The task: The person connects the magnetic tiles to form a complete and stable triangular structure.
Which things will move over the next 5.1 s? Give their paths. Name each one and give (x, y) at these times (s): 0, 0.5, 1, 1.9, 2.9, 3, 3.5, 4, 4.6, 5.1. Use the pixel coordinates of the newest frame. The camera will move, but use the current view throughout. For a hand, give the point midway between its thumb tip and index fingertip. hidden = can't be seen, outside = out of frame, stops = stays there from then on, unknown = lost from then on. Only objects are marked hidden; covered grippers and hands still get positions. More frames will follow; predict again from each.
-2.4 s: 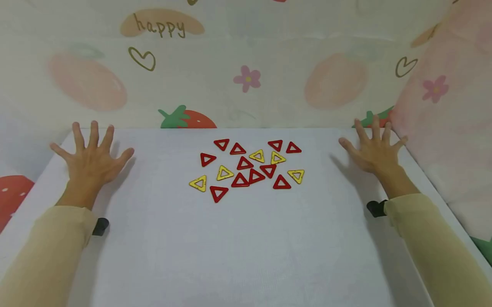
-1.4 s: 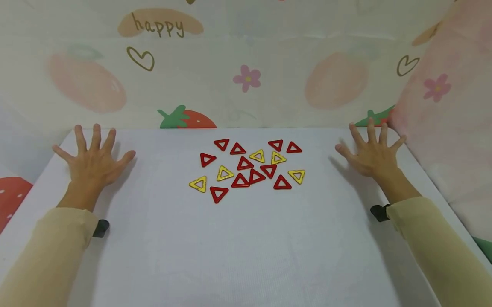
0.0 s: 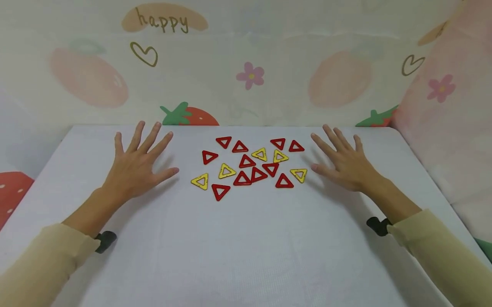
red and yellow triangular magnetic tile: (284, 182) (284, 182) (284, 182) (284, 182) (284, 184) (283, 185) (281, 189) (275, 194) (271, 198) (268, 198)
left hand: (176, 153) (195, 158) (204, 166) (214, 182) (218, 182) (218, 182) (218, 184) (220, 184) (222, 187) (223, 189)
right hand: (305, 151) (295, 160) (289, 164) (282, 177) (279, 179) (279, 179) (276, 182) (270, 187) (266, 192) (264, 192)

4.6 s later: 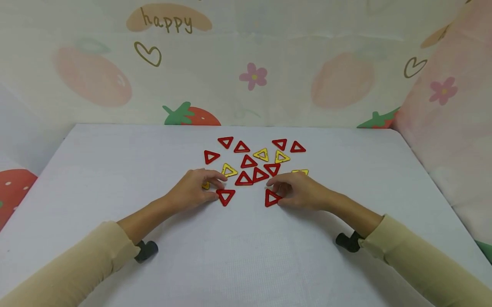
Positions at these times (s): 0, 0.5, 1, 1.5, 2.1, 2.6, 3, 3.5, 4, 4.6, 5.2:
red and yellow triangular magnetic tile: (225, 196) (226, 197) (227, 197) (230, 199) (234, 200) (235, 201) (237, 202) stops
red and yellow triangular magnetic tile: (272, 198) (270, 199) (266, 200) (263, 200) (261, 201) (260, 201) (258, 202) (258, 202) stops
left hand: (223, 187) (225, 189) (226, 188) (228, 190) (232, 191) (233, 193) (234, 193) stops
right hand: (268, 192) (266, 193) (262, 193) (259, 194) (257, 195) (256, 196) (255, 196) stops

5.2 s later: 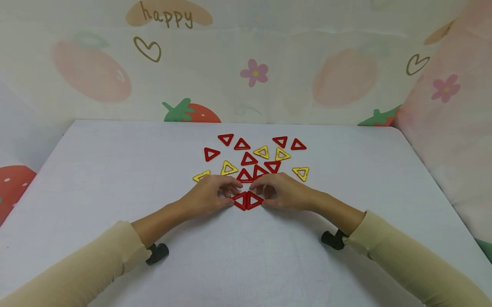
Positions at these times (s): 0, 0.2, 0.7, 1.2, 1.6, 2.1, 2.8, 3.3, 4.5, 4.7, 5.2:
right hand: (252, 194) (252, 194) (252, 195) (251, 195) (251, 195) (252, 195) (252, 195) (252, 195) (272, 178) (271, 175) (268, 168)

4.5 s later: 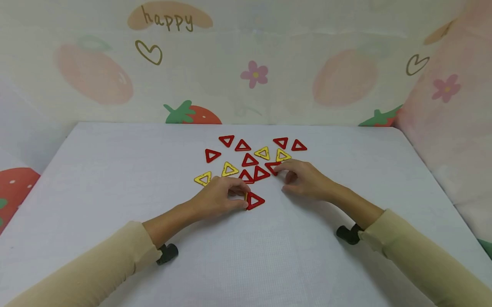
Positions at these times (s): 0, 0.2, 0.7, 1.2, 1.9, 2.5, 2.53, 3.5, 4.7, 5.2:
red and yellow triangular magnetic tile: (273, 168) (273, 168) (274, 168) (273, 169) (277, 177) (276, 176) (276, 176) (277, 176) (279, 182) (278, 187)
right hand: (273, 179) (271, 176) (269, 169) (269, 169) (270, 175) (267, 176) (267, 176) (266, 178) (272, 183) (272, 188)

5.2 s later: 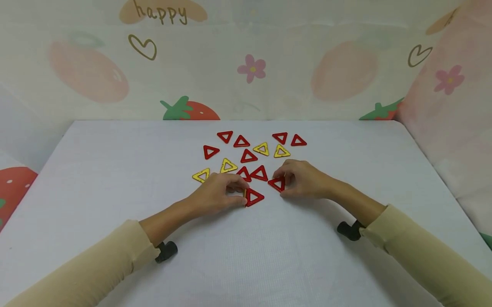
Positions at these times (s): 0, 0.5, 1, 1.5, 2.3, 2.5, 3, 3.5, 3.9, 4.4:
red and yellow triangular magnetic tile: (278, 183) (275, 186) (270, 188) (266, 190) (263, 193) (263, 192) (263, 192) (263, 193) (262, 193) (258, 196)
right hand: (271, 184) (269, 187) (267, 187) (263, 187) (261, 187) (261, 187) (261, 187) (261, 188) (261, 188) (256, 192)

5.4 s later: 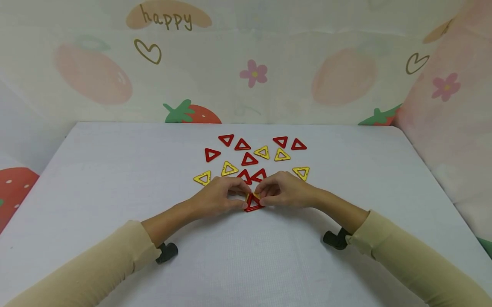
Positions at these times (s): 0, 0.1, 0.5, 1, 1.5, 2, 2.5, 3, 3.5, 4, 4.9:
red and yellow triangular magnetic tile: (260, 176) (260, 176) (260, 176) (260, 176) (260, 176) (260, 176) (260, 177) (260, 178) (261, 180) (264, 185) (264, 194)
right hand: (254, 197) (254, 197) (254, 197) (255, 195) (255, 194) (256, 181) (258, 173) (258, 173) (258, 175) (261, 180) (263, 187)

